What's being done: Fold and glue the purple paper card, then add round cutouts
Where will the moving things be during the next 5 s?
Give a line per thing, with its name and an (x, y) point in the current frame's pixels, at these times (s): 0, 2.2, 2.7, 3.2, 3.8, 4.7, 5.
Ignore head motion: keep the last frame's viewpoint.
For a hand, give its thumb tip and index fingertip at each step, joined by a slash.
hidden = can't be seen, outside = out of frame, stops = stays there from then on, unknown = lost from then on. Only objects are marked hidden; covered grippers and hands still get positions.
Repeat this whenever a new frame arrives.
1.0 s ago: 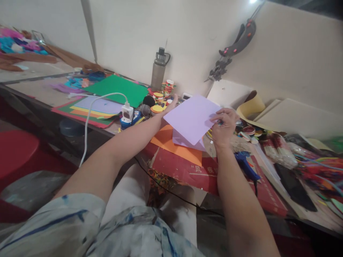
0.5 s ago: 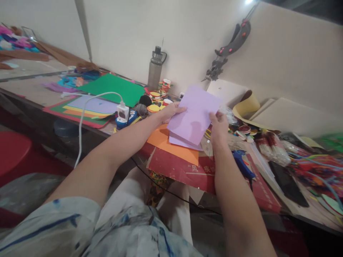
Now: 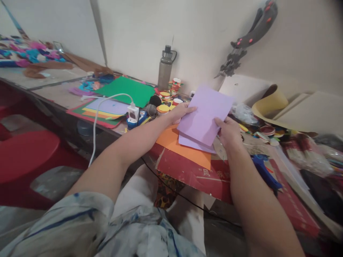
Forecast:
purple paper sheet: (205, 116) (196, 136) stops
yellow round cutout: (163, 108) (203, 120) (204, 117) (209, 116) (207, 116) (205, 119) (203, 118)
right hand: (214, 119)/(216, 116) (208, 117)/(204, 124) (209, 112)/(208, 121) (207, 116)/(208, 120) (206, 121)/(212, 122) (205, 121)/(210, 122) (205, 118)/(210, 120)

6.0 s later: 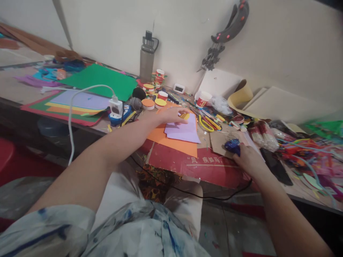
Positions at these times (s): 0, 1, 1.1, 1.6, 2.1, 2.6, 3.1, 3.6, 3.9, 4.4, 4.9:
yellow round cutout: (185, 116) (185, 112) (183, 109) (181, 104) (182, 103) (182, 104) stops
blue hot glue gun: (233, 147) (232, 103) (232, 94) (217, 107) (215, 108) (214, 108) (213, 109) (213, 109) stops
left hand: (187, 124)/(192, 114) (187, 119)/(188, 109) (186, 116)/(187, 106) (186, 109)/(183, 99) (187, 108)/(185, 99) (187, 110)/(186, 100) (186, 112)/(186, 100) (187, 114)/(187, 101) stops

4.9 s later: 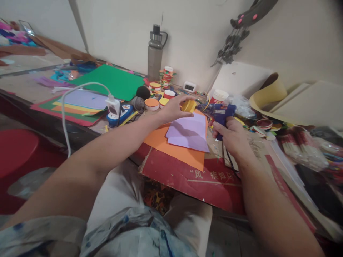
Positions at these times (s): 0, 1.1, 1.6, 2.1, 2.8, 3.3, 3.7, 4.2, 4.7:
left hand: (192, 117)/(196, 101) (188, 106)/(190, 96) (189, 103)/(189, 97) (193, 105)/(190, 101) (192, 105)/(189, 101) (193, 105)/(190, 101) stops
right hand: (209, 122)/(213, 125) (208, 121)/(213, 121) (211, 121)/(218, 124) (210, 121)/(217, 125) (211, 120)/(219, 125) (211, 120)/(218, 125) (210, 122)/(218, 127) (212, 120)/(220, 126) (213, 121)/(220, 129)

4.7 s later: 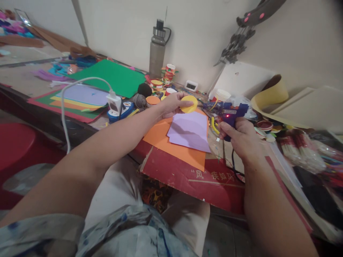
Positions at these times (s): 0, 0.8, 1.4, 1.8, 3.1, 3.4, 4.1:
yellow round cutout: (189, 104) (188, 104) (190, 105) (187, 106) (199, 114) (202, 116) (200, 110)
blue hot glue gun: (230, 114) (232, 113) (293, 152) (272, 156) (264, 163) stops
left hand: (198, 104)/(191, 100) (196, 104)/(191, 100) (194, 101)/(190, 100) (192, 102)/(190, 99) (208, 113)/(196, 114) (208, 118)/(199, 115) (202, 111)/(197, 110)
right hand: (215, 121)/(222, 129) (217, 120)/(222, 126) (275, 151)/(282, 150) (263, 157)/(285, 166) (200, 111)/(203, 111) (202, 115)/(205, 117) (222, 100)/(208, 111)

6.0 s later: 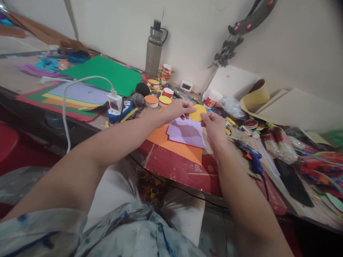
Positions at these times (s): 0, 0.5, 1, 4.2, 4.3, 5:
yellow round cutout: (198, 113) (198, 116) (181, 88) (149, 67) (147, 66) (146, 65)
left hand: (200, 110)/(192, 114) (201, 110)/(193, 116) (183, 83)/(183, 83) (138, 61)/(145, 62) (134, 56)/(142, 59) (135, 56)/(141, 56)
right hand: (200, 109)/(202, 120) (199, 109)/(202, 120) (195, 107)/(195, 109) (154, 105)/(154, 103) (154, 104)/(155, 107) (150, 99)/(152, 105)

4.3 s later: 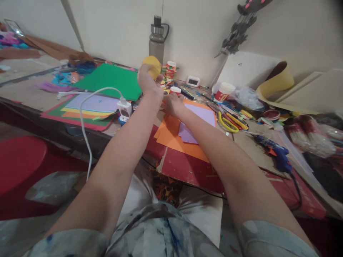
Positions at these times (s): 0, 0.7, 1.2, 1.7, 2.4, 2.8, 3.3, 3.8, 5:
yellow round cutout: (152, 67) (150, 66) (156, 66) (196, 93) (197, 102) (195, 108) (194, 116) (190, 127) (190, 129)
orange round cutout: hidden hidden (172, 85) (205, 100) (207, 103) (208, 106) (212, 116) (210, 131) (207, 133)
left hand: (138, 59)/(146, 60) (138, 58)/(145, 57) (154, 63)/(154, 61) (198, 89)/(198, 92) (207, 98)/(203, 102) (203, 100)/(201, 101) (199, 114)/(198, 110) (192, 125)/(194, 121) (184, 129)/(190, 125)
right hand: (162, 104)/(162, 107) (157, 100)/(160, 105) (180, 83)/(175, 87) (204, 103)/(208, 103) (207, 102)/(210, 105) (208, 105)/(212, 103) (212, 113)/(211, 110) (206, 128)/(205, 125) (204, 141)/(199, 130)

